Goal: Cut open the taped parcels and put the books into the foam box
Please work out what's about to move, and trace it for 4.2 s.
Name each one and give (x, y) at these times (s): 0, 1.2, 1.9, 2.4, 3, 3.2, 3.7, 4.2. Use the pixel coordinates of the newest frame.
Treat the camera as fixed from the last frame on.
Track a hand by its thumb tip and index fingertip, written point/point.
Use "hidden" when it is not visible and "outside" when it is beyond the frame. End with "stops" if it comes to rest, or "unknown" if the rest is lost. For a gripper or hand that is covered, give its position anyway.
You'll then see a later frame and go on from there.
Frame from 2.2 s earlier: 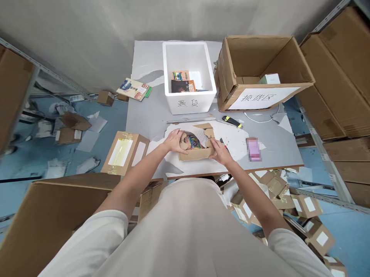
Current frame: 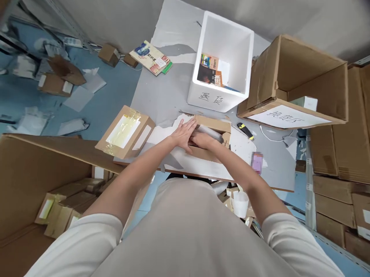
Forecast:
small brown cardboard box with tabbed flaps: (208, 138) (209, 131) stops
orange book with colorful cover: hidden (251, 159) (238, 177) (237, 160) (222, 156) (227, 165) (223, 155) (224, 156)
white translucent wrapping sheet: hidden (248, 159) (221, 169) (189, 172) (178, 158) stops
left hand: (194, 150)/(197, 122) (208, 148)/(207, 125) (204, 162)/(201, 164) (183, 176)/(178, 173) (219, 172)/(215, 164) (228, 181)/(226, 179) (222, 177)/(219, 169) (224, 176)/(224, 170)

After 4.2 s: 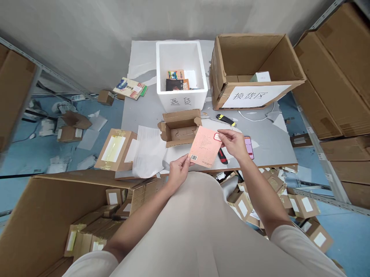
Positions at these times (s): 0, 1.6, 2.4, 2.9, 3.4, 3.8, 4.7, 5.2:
small brown cardboard box with tabbed flaps: (180, 129) (180, 129) (182, 130) (229, 179) (289, 241) (288, 247) hidden hidden
orange book with colorful cover: (205, 147) (198, 85) (178, 79) stops
white translucent wrapping sheet: (149, 152) (147, 149) (160, 139) (194, 148) (307, 212) (313, 233) hidden hidden
left hand: (192, 158)/(195, 155) (169, 163)/(157, 156) (155, 135)/(169, 137) (187, 148)/(202, 154) (278, 203)/(277, 220) (290, 213)/(284, 212) (121, 176)/(116, 177) (100, 170)/(108, 166)
right hand: (218, 135)/(215, 132) (213, 79)/(212, 77) (198, 145)/(197, 135) unknown

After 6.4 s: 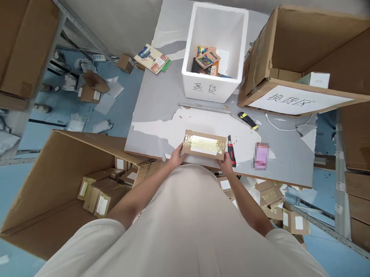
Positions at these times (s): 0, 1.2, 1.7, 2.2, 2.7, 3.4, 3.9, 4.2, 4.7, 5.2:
left hand: (188, 154)/(185, 143) (182, 143)/(182, 138) (184, 150)/(184, 145) (184, 136)/(183, 144) (182, 152)/(184, 142) (185, 137)/(182, 145) (182, 157)/(182, 146) (183, 150)/(184, 147) (192, 147)/(185, 136) (192, 150)/(195, 148)

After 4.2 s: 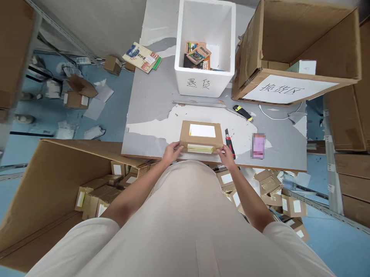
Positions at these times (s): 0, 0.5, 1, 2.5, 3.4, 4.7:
red and black utility knife: (230, 144) (230, 144) (229, 137) (180, 128) (251, 139) (243, 147)
left hand: (183, 147)/(183, 144) (191, 143)/(183, 133) (192, 146)/(194, 143) (191, 145)/(193, 142) (194, 146)/(193, 140) (200, 147)/(198, 124)
right hand: (216, 149)/(216, 145) (219, 135)/(219, 140) (229, 146)/(233, 139) (210, 138)/(194, 134) (246, 150)/(243, 139) (234, 158)/(230, 146)

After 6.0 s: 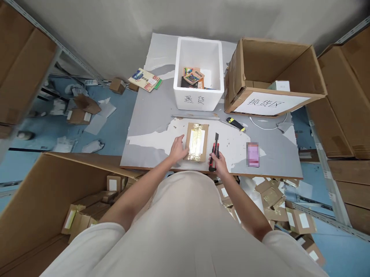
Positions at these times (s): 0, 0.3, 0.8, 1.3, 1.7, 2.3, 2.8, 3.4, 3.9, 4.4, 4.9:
red and black utility knife: (214, 153) (212, 166) (223, 136) (224, 148) (224, 147) (227, 152) (225, 157) (218, 147) (219, 142) (218, 155) (221, 138)
left hand: (188, 146)/(184, 134) (193, 129)/(193, 122) (185, 145)/(177, 145) (196, 149)/(193, 130) (199, 150)/(193, 130) (198, 150)/(193, 129) (198, 151)/(194, 130) (184, 152)/(180, 147) (181, 142)/(182, 144) (181, 158)/(181, 150) (182, 146)/(181, 146)
right hand: (211, 153)/(212, 152) (212, 162)/(211, 161) (220, 136)/(221, 135) (224, 148)/(224, 140) (223, 149)/(222, 139) (226, 154)/(221, 144) (226, 163)/(225, 152) (212, 150)/(215, 149) (213, 144)/(217, 146) (211, 160)/(216, 160) (216, 144)/(221, 147)

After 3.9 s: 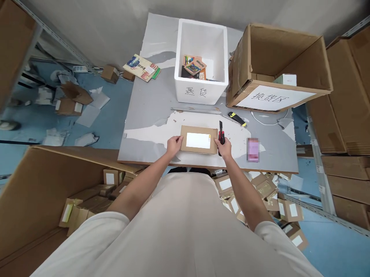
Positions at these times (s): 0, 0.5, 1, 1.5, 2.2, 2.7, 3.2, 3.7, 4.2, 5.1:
red and black utility knife: (221, 137) (219, 151) (223, 133) (205, 138) (197, 139) (218, 143) (232, 150) (230, 148) (230, 152) (228, 154)
left hand: (182, 137)/(183, 139) (181, 153)/(181, 145) (184, 140)/(182, 140) (188, 149)/(193, 147) (188, 148)/(192, 147) (189, 149)/(192, 147) (193, 151)/(193, 139) (194, 151)/(193, 127) (194, 150)/(192, 126) (197, 147)/(183, 128)
right hand: (215, 140)/(218, 141) (212, 156)/(217, 155) (218, 139)/(222, 143) (209, 142)/(203, 135) (204, 142)/(190, 137) (227, 146)/(212, 141) (234, 155)/(234, 145) (230, 151)/(229, 141) (230, 154)/(229, 145) (227, 155)/(227, 149)

